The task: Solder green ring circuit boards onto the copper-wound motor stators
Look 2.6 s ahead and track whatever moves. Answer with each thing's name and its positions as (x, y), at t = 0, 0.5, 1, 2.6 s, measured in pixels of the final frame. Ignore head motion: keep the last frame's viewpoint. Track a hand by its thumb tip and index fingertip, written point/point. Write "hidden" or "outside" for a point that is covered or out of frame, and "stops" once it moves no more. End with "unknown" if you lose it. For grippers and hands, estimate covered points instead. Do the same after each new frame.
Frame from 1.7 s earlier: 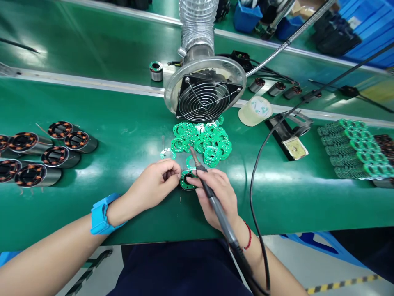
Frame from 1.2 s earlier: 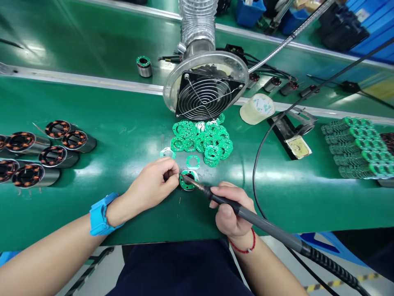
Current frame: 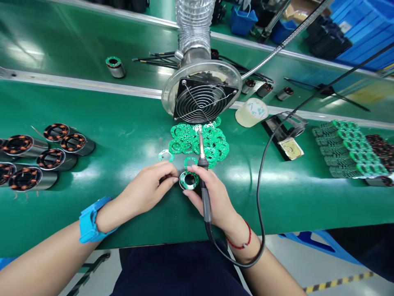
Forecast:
soldering iron: (205, 189) (205, 199) (239, 213) (200, 196)
left hand: (175, 178)/(175, 185) (177, 175)/(176, 181) (170, 177)/(169, 183) (178, 172)/(175, 163)
right hand: (186, 188)/(187, 165) (191, 189)/(183, 174) (221, 206)/(207, 191) (184, 193)/(180, 177)

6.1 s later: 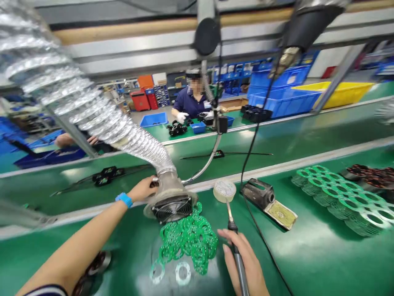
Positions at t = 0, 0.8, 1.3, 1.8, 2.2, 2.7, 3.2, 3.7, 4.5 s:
soldering iron: (238, 255) outside outside outside (197, 290) outside outside outside outside
copper-wound motor stator: (154, 183) (93, 294) stops
left hand: (158, 184)/(157, 181) outside outside/(183, 278) (168, 293)/(177, 268) outside/(152, 281) outside/(177, 273) outside/(174, 269) outside/(162, 280) outside
right hand: (226, 243)/(220, 231) outside outside/(162, 295) (179, 295)/(166, 295) outside/(177, 271) outside/(178, 269) outside outside/(179, 270) outside/(175, 279)

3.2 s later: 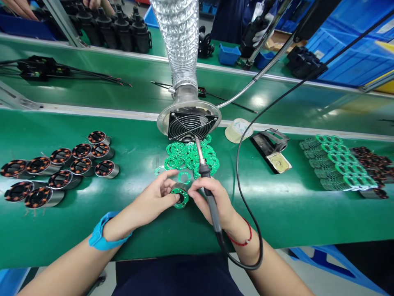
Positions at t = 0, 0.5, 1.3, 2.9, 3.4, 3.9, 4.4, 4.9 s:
soldering iron: (210, 197) (212, 191) (210, 195) (243, 184) (226, 196) (187, 183) (222, 205) (220, 197)
stator with green ring board: (179, 196) (174, 185) (180, 188) (146, 96) (120, 105) stops
copper-wound motor stator: (107, 169) (107, 169) (107, 169) (107, 169) (110, 177) (146, 199) (165, 191) (165, 186)
left hand: (179, 194)/(180, 173) (171, 188)/(174, 174) (185, 187)/(186, 190) (149, 83)/(146, 96) (108, 185)/(113, 183) (148, 206)/(150, 193) (166, 195)/(172, 184) (166, 190)/(173, 178)
right hand: (191, 189)/(190, 185) (187, 188)/(191, 171) (187, 195)/(195, 173) (227, 173)/(232, 161) (207, 182)/(203, 175) (182, 185)/(174, 173) (205, 195)/(201, 189) (200, 189)/(199, 186)

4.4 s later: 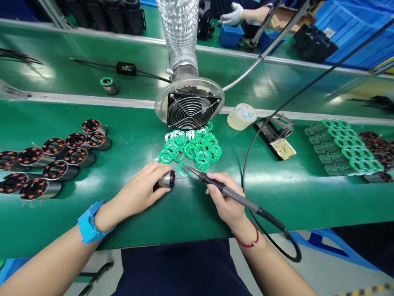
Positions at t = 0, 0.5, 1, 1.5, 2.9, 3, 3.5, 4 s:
soldering iron: (227, 191) (224, 183) (226, 183) (230, 185) (210, 189) (205, 186) (197, 185) (190, 191)
green ring circuit board: (183, 170) (183, 170) (183, 170) (183, 170) (187, 172) (191, 175) (177, 177) (173, 186)
left hand: (167, 184)/(173, 172) (168, 179)/(174, 166) (167, 178)/(173, 167) (167, 179)/(175, 168) (171, 183)/(173, 169) (172, 188)/(174, 174) (161, 186)/(171, 172) (164, 177)/(164, 181)
right hand: (208, 181)/(204, 176) (203, 177)/(202, 174) (205, 176)/(204, 174) (209, 177)/(206, 177) (194, 183)/(191, 170) (190, 181)/(190, 167) (182, 181)/(179, 165) (173, 190)/(170, 171)

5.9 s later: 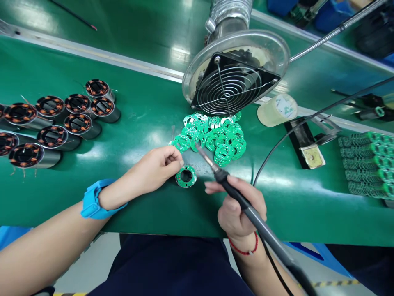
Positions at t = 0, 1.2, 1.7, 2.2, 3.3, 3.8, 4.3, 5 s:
soldering iron: hidden (204, 201) (231, 199) (244, 205) (211, 184) (209, 200) (250, 212) (220, 189)
copper-wound motor stator: (186, 178) (187, 179) (189, 177) (187, 177) (195, 173) (190, 177) stops
green ring circuit board: (186, 176) (187, 178) (189, 176) (187, 175) (195, 172) (190, 176) stops
left hand: (182, 162)/(178, 167) (185, 172)/(181, 173) (179, 166)/(176, 171) (176, 170)/(174, 174) (180, 176)/(181, 172) (186, 170)/(183, 173) (179, 166)/(177, 172) (177, 167)/(177, 173)

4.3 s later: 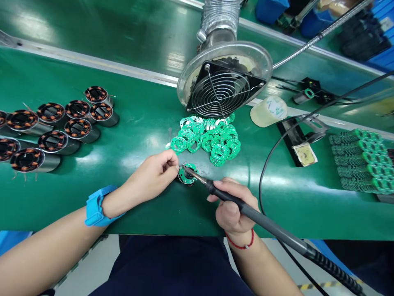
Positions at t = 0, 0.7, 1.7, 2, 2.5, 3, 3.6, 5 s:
soldering iron: (243, 207) (215, 187) (208, 194) (211, 195) (212, 197) (221, 204) (232, 188) (226, 204)
copper-wound motor stator: (187, 175) (188, 174) (186, 177) (190, 180) (185, 178) (180, 180) (180, 176) (178, 182)
green ring circuit board: (188, 173) (188, 173) (186, 176) (191, 179) (185, 177) (180, 179) (181, 193) (178, 182)
left hand: (176, 166)/(174, 172) (175, 168)/(174, 173) (188, 172)/(200, 174) (188, 176)/(199, 162) (186, 171)/(201, 159) (187, 174)/(201, 168) (165, 177)/(192, 156) (186, 177)/(196, 173)
right hand: (224, 200)/(207, 181) (195, 181)/(195, 160) (184, 189)/(194, 166) (189, 187)/(203, 169) (181, 189)/(198, 167) (199, 181)/(201, 171) (194, 181)/(199, 161) (196, 178)/(199, 173)

